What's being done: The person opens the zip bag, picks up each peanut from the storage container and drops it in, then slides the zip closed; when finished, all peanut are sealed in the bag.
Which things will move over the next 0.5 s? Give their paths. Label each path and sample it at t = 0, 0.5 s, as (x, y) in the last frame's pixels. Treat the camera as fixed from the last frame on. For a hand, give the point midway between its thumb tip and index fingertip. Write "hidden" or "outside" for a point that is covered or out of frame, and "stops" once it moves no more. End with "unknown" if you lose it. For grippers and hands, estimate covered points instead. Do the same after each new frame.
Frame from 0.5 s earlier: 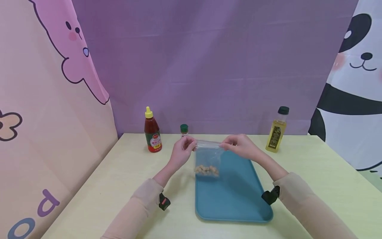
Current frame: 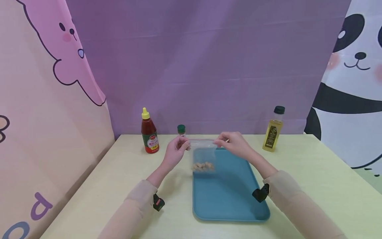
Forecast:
clear zip bag with peanuts: (204, 155) (180, 159)
left hand: (197, 141) (175, 145)
right hand: (221, 143) (198, 147)

